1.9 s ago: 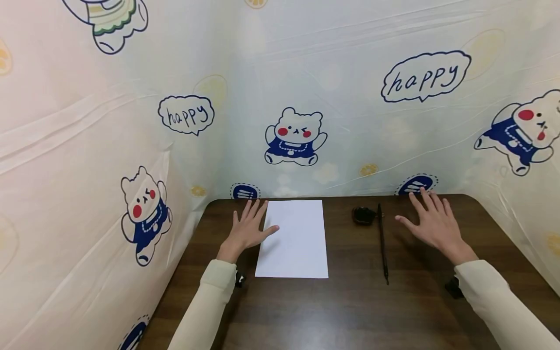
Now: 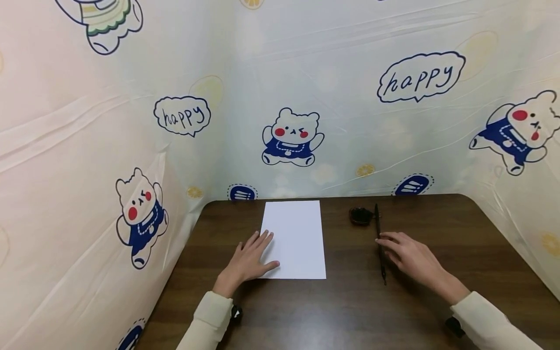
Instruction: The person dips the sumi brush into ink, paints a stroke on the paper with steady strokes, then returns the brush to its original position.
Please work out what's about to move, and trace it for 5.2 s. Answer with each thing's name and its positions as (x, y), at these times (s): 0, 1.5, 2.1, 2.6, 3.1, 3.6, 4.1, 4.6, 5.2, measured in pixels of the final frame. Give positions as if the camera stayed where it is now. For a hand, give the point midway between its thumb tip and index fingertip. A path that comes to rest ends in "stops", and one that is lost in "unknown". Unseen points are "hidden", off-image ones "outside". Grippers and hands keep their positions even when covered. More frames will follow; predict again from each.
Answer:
dark sumi calligraphy brush: (380, 242) (380, 242) (379, 243) (377, 239) (378, 234) (381, 226) (385, 220) (387, 213) (384, 205)
right hand: (374, 249) (373, 257) (372, 257) (369, 252) (371, 243) (373, 236) (377, 223) (379, 215) (380, 206)

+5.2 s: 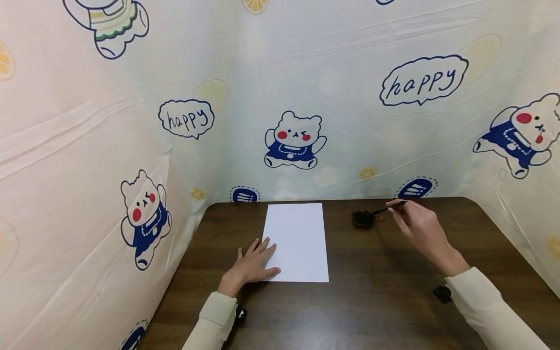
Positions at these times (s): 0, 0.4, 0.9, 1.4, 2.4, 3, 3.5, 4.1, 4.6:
right hand: (383, 209) (383, 203) (381, 197) (380, 197) (379, 199) (379, 197) (380, 200) (382, 199) (389, 198)

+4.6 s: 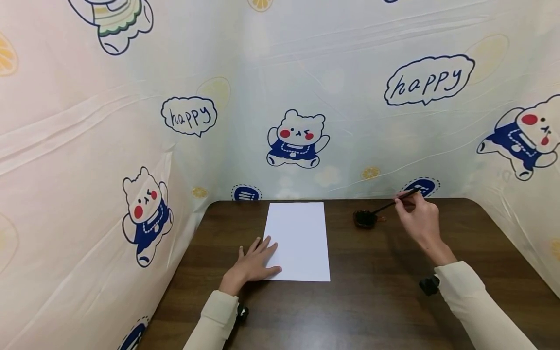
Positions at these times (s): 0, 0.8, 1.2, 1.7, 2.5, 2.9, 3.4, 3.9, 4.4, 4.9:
dark sumi calligraphy brush: (394, 203) (399, 210) (402, 210) (405, 209) (409, 206) (407, 207) (410, 214) (413, 216) stops
right hand: (391, 198) (400, 204) (402, 204) (404, 205) (409, 202) (407, 202) (411, 209) (413, 210) stops

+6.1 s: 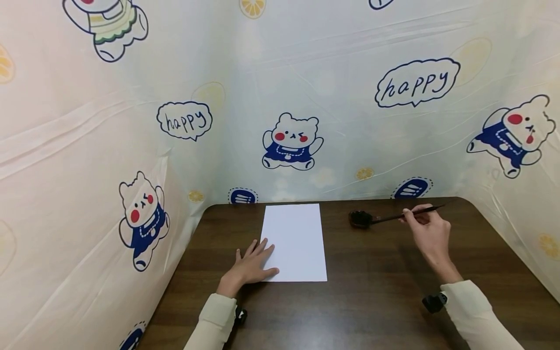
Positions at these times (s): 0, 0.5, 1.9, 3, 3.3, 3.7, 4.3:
dark sumi calligraphy brush: (402, 216) (403, 217) (409, 215) (392, 205) (384, 203) (374, 201) (357, 200)
right hand: (400, 212) (401, 214) (408, 210) (391, 200) (383, 198) (372, 196) (353, 196)

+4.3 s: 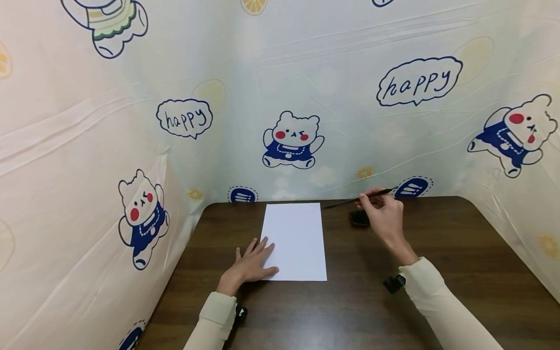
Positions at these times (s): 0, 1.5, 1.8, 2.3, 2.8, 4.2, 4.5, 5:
dark sumi calligraphy brush: (358, 199) (322, 201) (316, 203) (309, 205) (302, 208) (291, 216) stops
right hand: (354, 196) (319, 196) (313, 198) (304, 200) (297, 203) (285, 211) stops

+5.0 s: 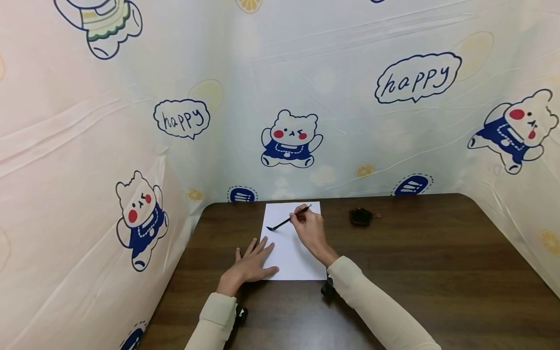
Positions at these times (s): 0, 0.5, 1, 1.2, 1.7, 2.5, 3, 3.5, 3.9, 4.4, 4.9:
dark sumi calligraphy brush: (290, 219) (290, 219) (292, 219) (294, 219) (298, 218) (306, 219) (311, 218) (318, 217) (323, 217) (329, 217) (335, 217)
right hand: (284, 215) (283, 215) (286, 214) (289, 214) (293, 214) (300, 213) (306, 213) (313, 212) (319, 211) (324, 211) (330, 211)

